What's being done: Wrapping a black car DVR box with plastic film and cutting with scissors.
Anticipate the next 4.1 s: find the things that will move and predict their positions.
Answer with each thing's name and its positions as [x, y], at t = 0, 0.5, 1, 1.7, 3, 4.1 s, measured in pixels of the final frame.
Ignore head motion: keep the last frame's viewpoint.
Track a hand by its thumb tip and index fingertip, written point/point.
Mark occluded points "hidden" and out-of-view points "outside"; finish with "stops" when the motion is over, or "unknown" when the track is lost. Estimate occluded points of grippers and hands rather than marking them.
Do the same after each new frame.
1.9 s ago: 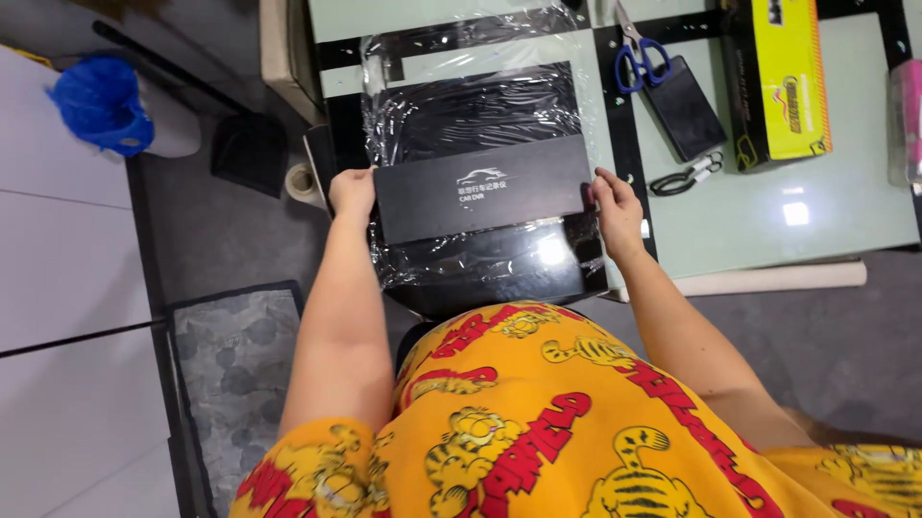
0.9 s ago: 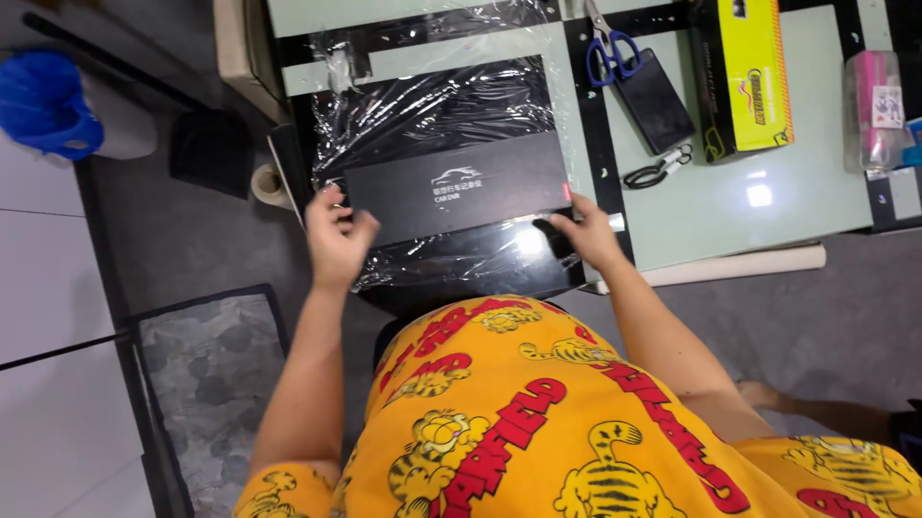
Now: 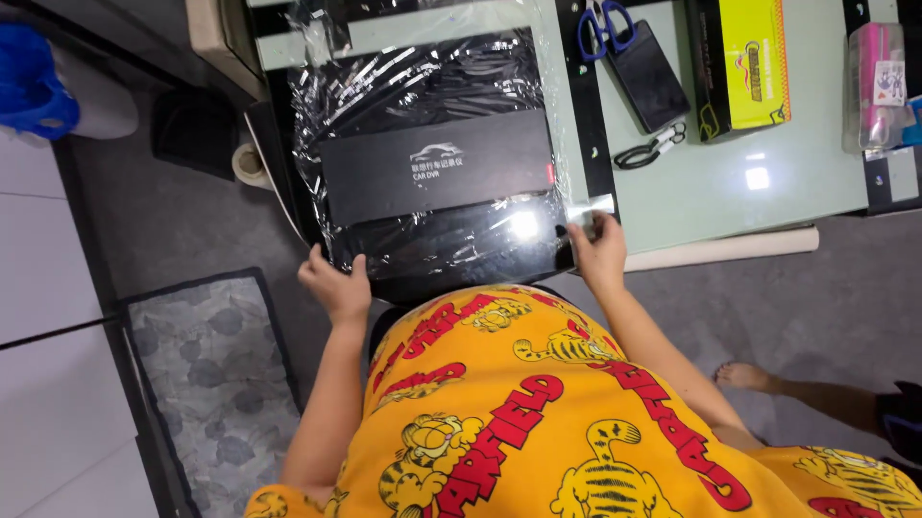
clear plastic film sheet: [429, 137] [431, 143] [429, 131] [431, 118] [428, 111] [428, 108]
left hand: [363, 257]/[319, 242] [339, 261]/[329, 257] [348, 250]/[336, 246] [344, 222]/[335, 221] [350, 209]/[351, 202] [356, 188]/[340, 188]
right hand: [569, 224]/[590, 209] [582, 198]/[586, 200] [538, 238]/[543, 198] [537, 205]/[542, 196] [529, 184]/[527, 174] [520, 171]/[531, 167]

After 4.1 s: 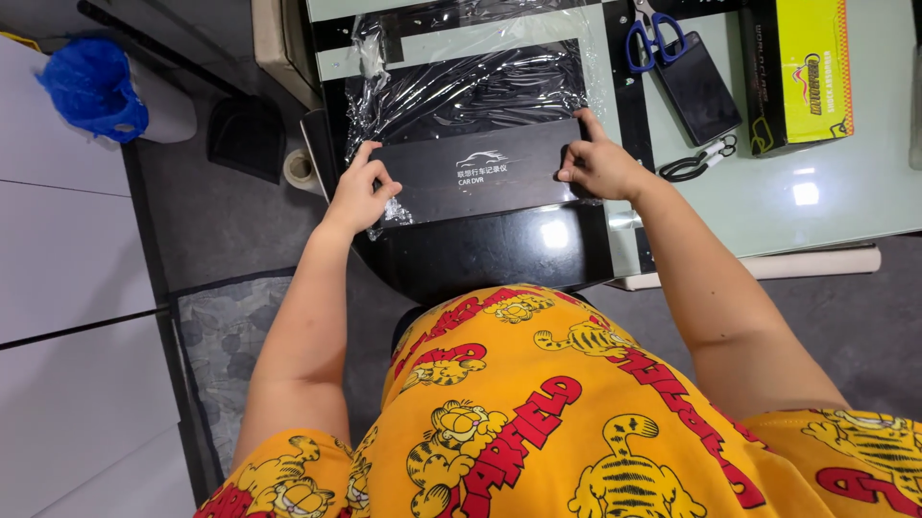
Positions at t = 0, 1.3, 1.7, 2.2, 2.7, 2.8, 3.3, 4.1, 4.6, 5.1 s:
black car DVR box: [480, 173] [490, 157] [487, 145] [486, 137] [489, 128] [487, 127] [492, 160] [495, 173] [499, 198] [498, 178]
clear plastic film sheet: [473, 112] [481, 99] [484, 90] [482, 82] [485, 79] [485, 79] [485, 103] [480, 126] [481, 138] [478, 139]
left hand: [399, 189]/[383, 188] [397, 144]/[375, 140] [397, 133]/[376, 124] [401, 121]/[393, 119] [401, 118]/[395, 119] [402, 119]/[395, 121] [414, 168]/[401, 161] [445, 294]/[432, 270] [540, 290]/[545, 244] [551, 299]/[558, 279]
right hand: [560, 177]/[572, 173] [568, 126]/[580, 93] [564, 98]/[579, 91] [565, 85]/[565, 97] [571, 80]/[571, 94] [571, 80]/[572, 94] [579, 121]/[587, 119] [507, 199]/[509, 136] [515, 220]/[514, 158] [515, 209]/[485, 147]

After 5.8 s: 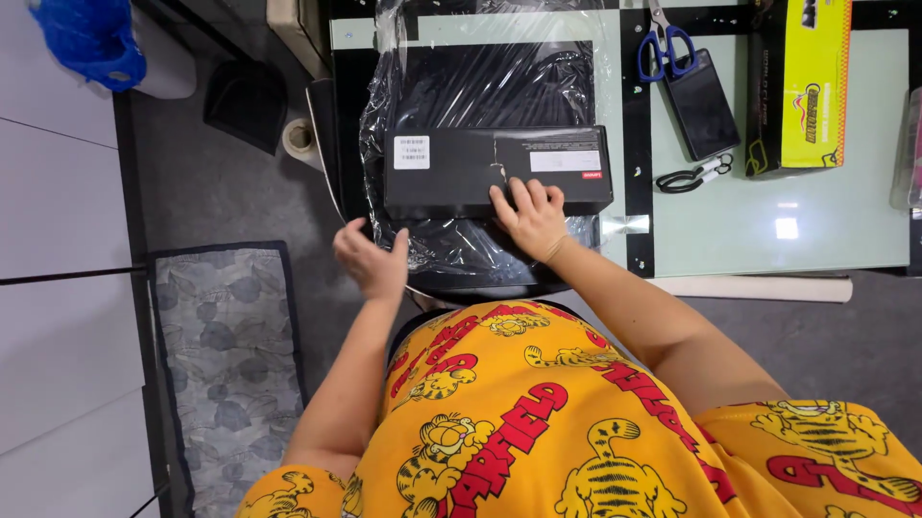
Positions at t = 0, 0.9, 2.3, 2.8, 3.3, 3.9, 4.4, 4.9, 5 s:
black car DVR box: [497, 171] [491, 172] [491, 172] [492, 167] [489, 151] [473, 114] [478, 110] [489, 116] [489, 116]
clear plastic film sheet: [487, 129] [479, 113] [486, 103] [484, 100] [483, 86] [469, 77] [473, 75] [481, 77] [482, 76]
left hand: [401, 234]/[370, 225] [387, 234]/[375, 218] [395, 185]/[384, 190] [390, 176]/[387, 195] [385, 119]/[373, 142] [388, 109]/[361, 103] [385, 63]/[370, 64] [397, 80]/[384, 87] [395, 73]/[383, 80]
right hand: [500, 215]/[492, 190] [585, 215]/[583, 213] [567, 198]/[583, 197] [571, 190]/[597, 168] [589, 120]/[608, 123] [554, 157]/[555, 80] [566, 148]/[561, 80] [568, 103]/[574, 98] [574, 93]/[578, 94]

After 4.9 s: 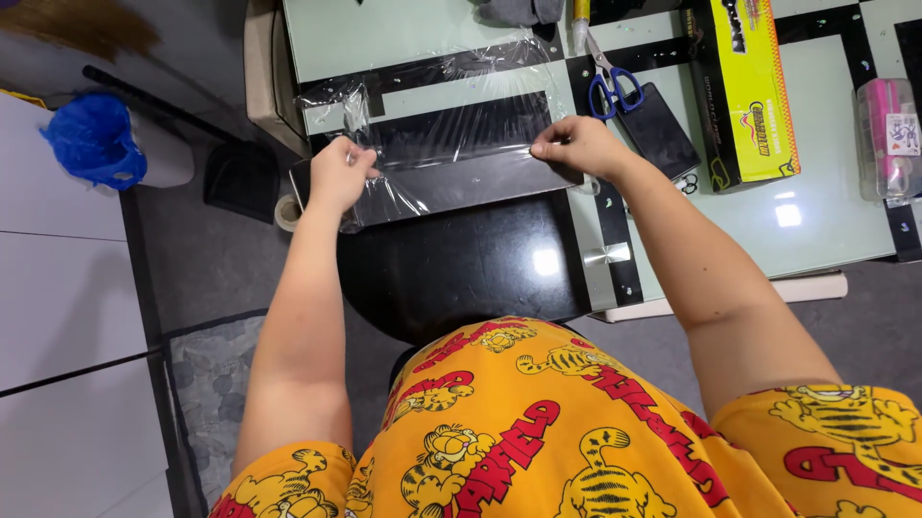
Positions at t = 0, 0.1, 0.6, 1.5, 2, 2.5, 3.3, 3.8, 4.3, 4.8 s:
black car DVR box: [461, 184] [461, 184] [461, 184] [461, 184] [461, 184] [471, 178] [471, 162] [462, 160] stops
left hand: [374, 153]/[363, 161] [371, 149]/[361, 156] [362, 143]/[370, 168] [368, 140]/[368, 163] [362, 167]/[376, 163] [360, 162]/[371, 169] [358, 148]/[370, 168] [373, 158]/[368, 173] [363, 144]/[352, 156] [343, 137]/[341, 156]
right hand: [536, 151]/[542, 144] [539, 142]/[544, 141] [541, 123]/[550, 122] [536, 116]/[548, 118] [537, 119]/[535, 113] [562, 142]/[552, 138] [581, 134]/[595, 140] [561, 129]/[565, 107] [551, 120]/[558, 111] [560, 138]/[557, 136]

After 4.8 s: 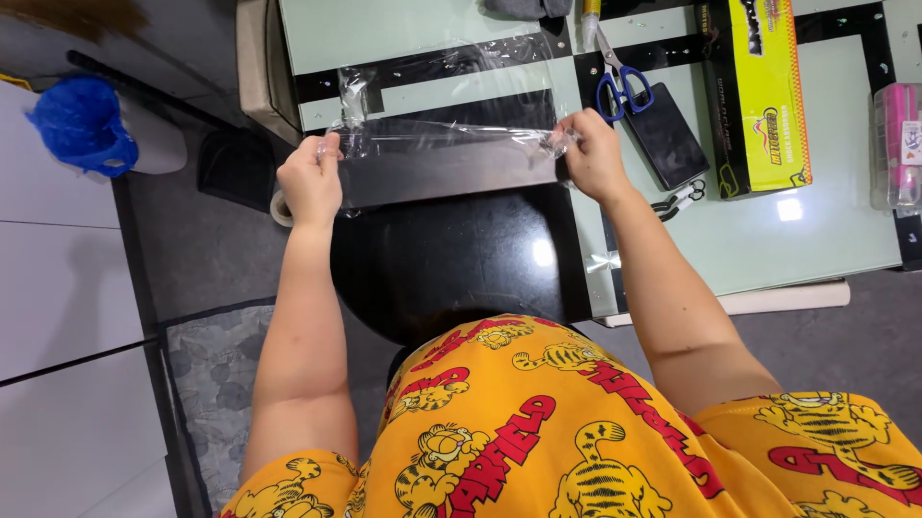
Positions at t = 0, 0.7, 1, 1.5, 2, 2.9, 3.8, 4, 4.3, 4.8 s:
black car DVR box: [448, 168] [448, 168] [457, 158] [452, 158] [454, 163] [452, 151] stops
left hand: [336, 133]/[335, 152] [346, 120]/[345, 139] [351, 140]/[345, 138] [337, 155]/[345, 147] [330, 154]/[348, 158] [329, 143]/[349, 145] [332, 128]/[345, 139] [332, 129]/[348, 144] [351, 134]/[357, 148] [361, 146]/[354, 164]
right hand: [562, 137]/[559, 134] [555, 106]/[555, 111] [553, 115]/[551, 119] [551, 118]/[544, 103] [556, 113]/[544, 128] [569, 103]/[551, 112] [555, 77]/[546, 90] [554, 78]/[547, 90] [553, 81]/[549, 92] [550, 85]/[547, 95]

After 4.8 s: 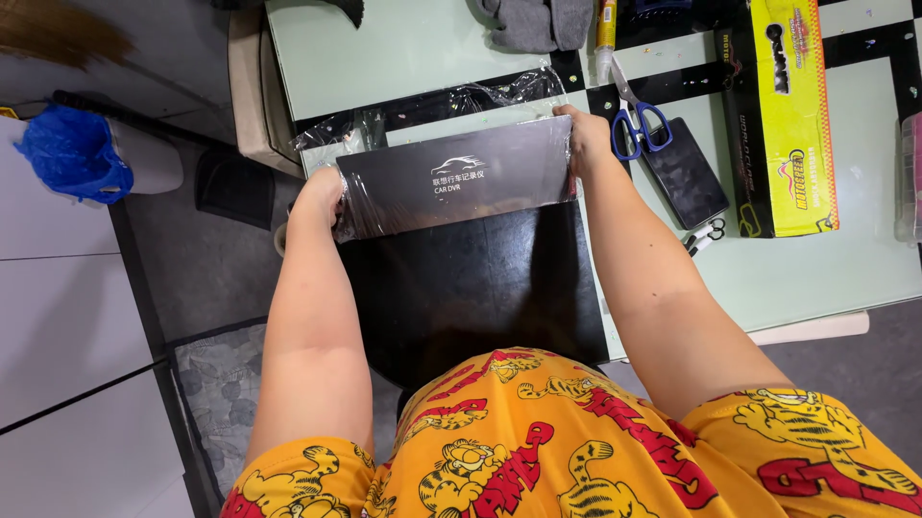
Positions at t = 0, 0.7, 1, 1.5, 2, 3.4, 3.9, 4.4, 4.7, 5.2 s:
clear plastic film sheet: [449, 154] [447, 162] [451, 159] [452, 166] [457, 158] [472, 150] [470, 156] [470, 169] [463, 171] [458, 171]
left hand: [359, 176]/[353, 193] [353, 180]/[340, 190] [348, 178]/[334, 189] [509, 134]/[482, 101] [537, 143]/[503, 122] [490, 81]/[480, 103] [494, 88]/[477, 111] [495, 109]/[484, 103] [490, 121]/[473, 128] [378, 133]/[374, 138]
right hand: [557, 106]/[553, 116] [549, 97]/[558, 102] [539, 105]/[554, 113] [527, 103]/[526, 72] [529, 69]/[538, 61] [569, 83]/[570, 89] [588, 85]/[586, 90] [580, 136]/[578, 124] [571, 129]/[578, 121] [547, 116]/[555, 101]

